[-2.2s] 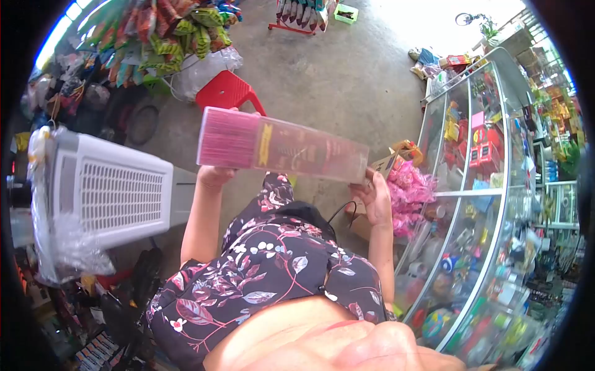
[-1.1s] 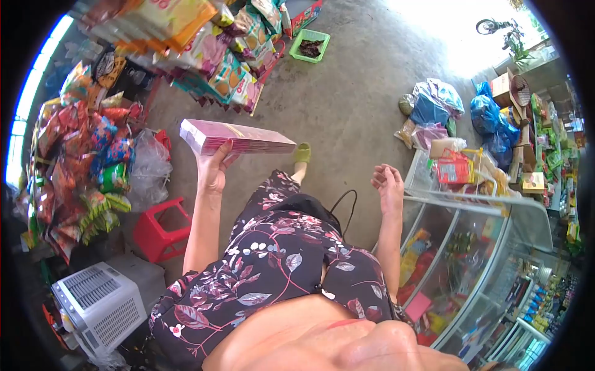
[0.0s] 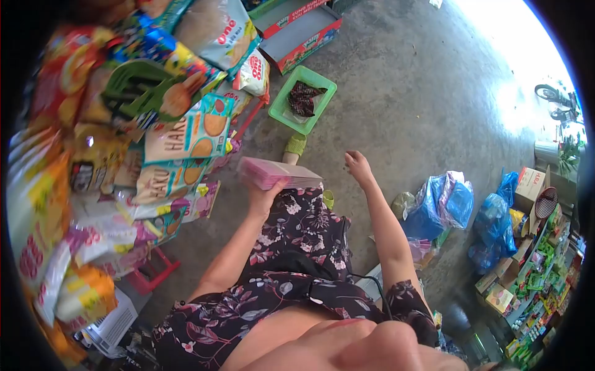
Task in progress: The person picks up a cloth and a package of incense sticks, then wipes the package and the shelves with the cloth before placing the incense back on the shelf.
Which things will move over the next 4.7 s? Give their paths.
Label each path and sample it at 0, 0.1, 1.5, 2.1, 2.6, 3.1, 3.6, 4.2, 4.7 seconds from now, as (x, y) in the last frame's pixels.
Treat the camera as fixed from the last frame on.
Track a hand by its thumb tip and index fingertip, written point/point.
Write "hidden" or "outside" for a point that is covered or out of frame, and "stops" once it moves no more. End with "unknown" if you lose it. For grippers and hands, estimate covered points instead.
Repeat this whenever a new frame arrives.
pink incense stick package: (279, 174) (285, 155) (305, 124) (293, 127) (292, 128) (314, 106) (361, 63) (439, 215) (202, 366)
dark multicolored cloth: (304, 98) (304, 98) (332, 71) (341, 105) (341, 98) (395, 117) (398, 111) (353, 280) (232, 251)
left hand: (280, 181)/(263, 166) (291, 164)/(276, 148) (300, 128)/(296, 122) (287, 129)/(284, 128) (287, 132)/(283, 128) (312, 120)/(300, 99) (347, 96)/(324, 47) (375, 289)/(299, 218) outside/(184, 362)
right hand: (345, 155)/(347, 153) (336, 140)/(340, 138) (386, 103)/(386, 95) (330, 125)/(334, 122) (340, 109)/(339, 110) (396, 113)/(395, 108) (412, 117)/(408, 103) (391, 288)/(372, 288) (224, 260)/(220, 250)

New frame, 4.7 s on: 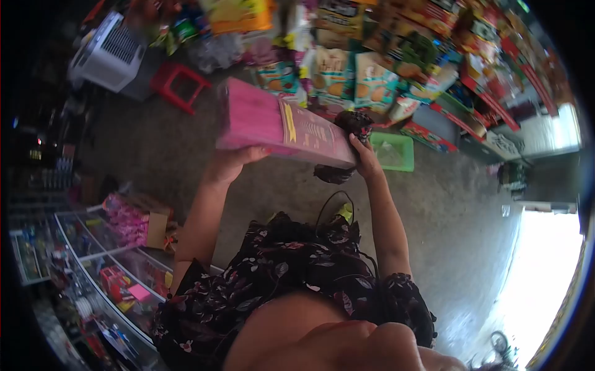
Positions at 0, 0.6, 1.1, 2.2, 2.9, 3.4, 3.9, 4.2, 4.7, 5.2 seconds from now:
pink incense stick package: (286, 128) (126, 125) (103, 120) (79, 127) (65, 134) (70, 118) (62, 133) (62, 132) (61, 130) (56, 135)
dark multicolored cloth: (348, 141) (191, 142) (112, 102) (91, 116) (79, 114) (62, 108) (68, 126) (71, 120) (57, 124) (60, 130)
left hand: (267, 150)/(259, 107) (137, 139)/(137, 124) (109, 118)/(111, 116) (75, 130)/(81, 126) (70, 128)/(70, 128) (72, 119)/(73, 120) (63, 132)/(66, 131) (62, 132)/(64, 131) (62, 131)/(63, 130) (57, 135)/(58, 135)
right hand: (353, 135)/(348, 131) (172, 122)/(177, 128) (123, 105)/(116, 101) (97, 115)/(88, 115) (79, 113)/(81, 113) (65, 109)/(65, 110) (71, 123)/(68, 125) (72, 118)/(70, 120) (58, 124)/(59, 123) (61, 130)/(61, 128)

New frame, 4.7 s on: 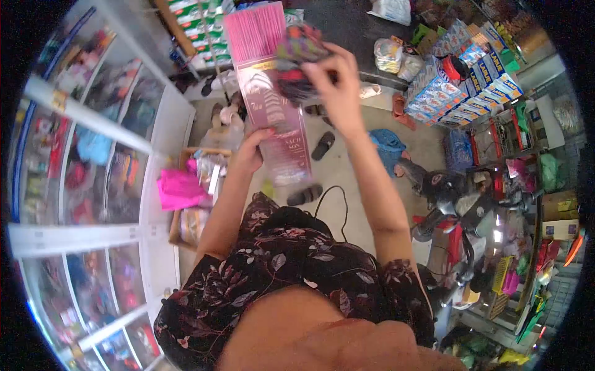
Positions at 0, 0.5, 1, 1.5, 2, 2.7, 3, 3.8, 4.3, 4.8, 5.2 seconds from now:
pink incense stick package: (271, 95) outside outside outside outside outside outside outside outside outside outside
dark multicolored cloth: (302, 65) (290, 16) outside outside outside outside outside (453, 1) (462, 1) outside outside
left hand: (270, 130)/(275, 116) outside/(266, 0) outside outside outside outside outside outside outside outside outside
right hand: (308, 73)/(319, 71) (290, 25)/(298, 18) outside outside outside outside outside (454, 1)/(457, 2) (464, 1)/(467, 3) (472, 0)/(474, 1) outside

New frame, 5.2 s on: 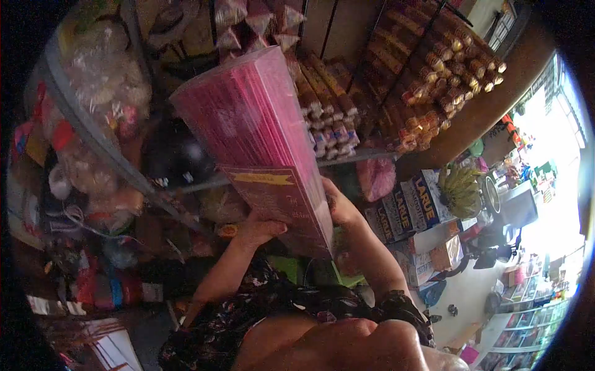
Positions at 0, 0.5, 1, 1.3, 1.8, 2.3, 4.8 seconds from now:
pink incense stick package: (270, 162) (394, 95) (480, 107) (536, 108) (495, 13) outside hidden
dark multicolored cloth: (342, 249) hidden hidden hidden (415, 53) (355, 52) hidden
left hand: (275, 227)/(281, 207) (385, 121)/(386, 120) (483, 99)/(478, 103) (531, 92)/(528, 107) (381, 32)/(394, 47) (316, 35)/(335, 53) unknown
right hand: (315, 199)/(310, 169) (438, 182)/(432, 165) (411, 205)/(486, 207) (512, 178)/(541, 190) (518, 48)/(536, 56) (472, 10)/(487, 16) unknown

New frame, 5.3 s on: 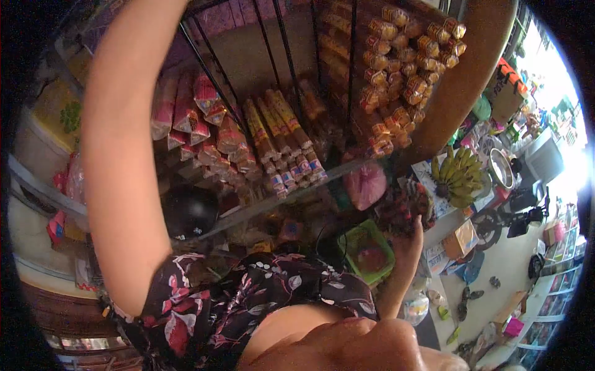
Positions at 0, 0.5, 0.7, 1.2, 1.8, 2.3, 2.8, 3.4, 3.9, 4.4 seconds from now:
dark multicolored cloth: hidden hidden (304, 10) (350, 61) (409, 69) (359, 217) (374, 211) (392, 202) (436, 90) (380, 179)
pink incense stick package: hidden hidden (255, 14) (283, 64) (365, 154) (337, 125) (352, 135) (342, 134) (381, 169) (343, 154)

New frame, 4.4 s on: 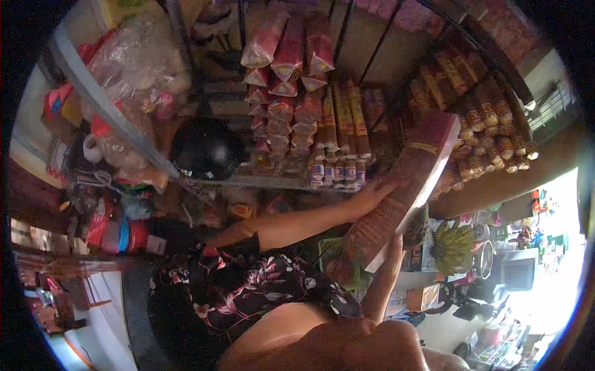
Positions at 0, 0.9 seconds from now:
dark multicolored cloth: (416, 225) (392, 250)
pink incense stick package: (403, 190) (447, 177)
left hand: (396, 185)/(399, 182) (424, 210)/(418, 183)
right hand: (398, 235)/(394, 222) (397, 245)/(400, 233)

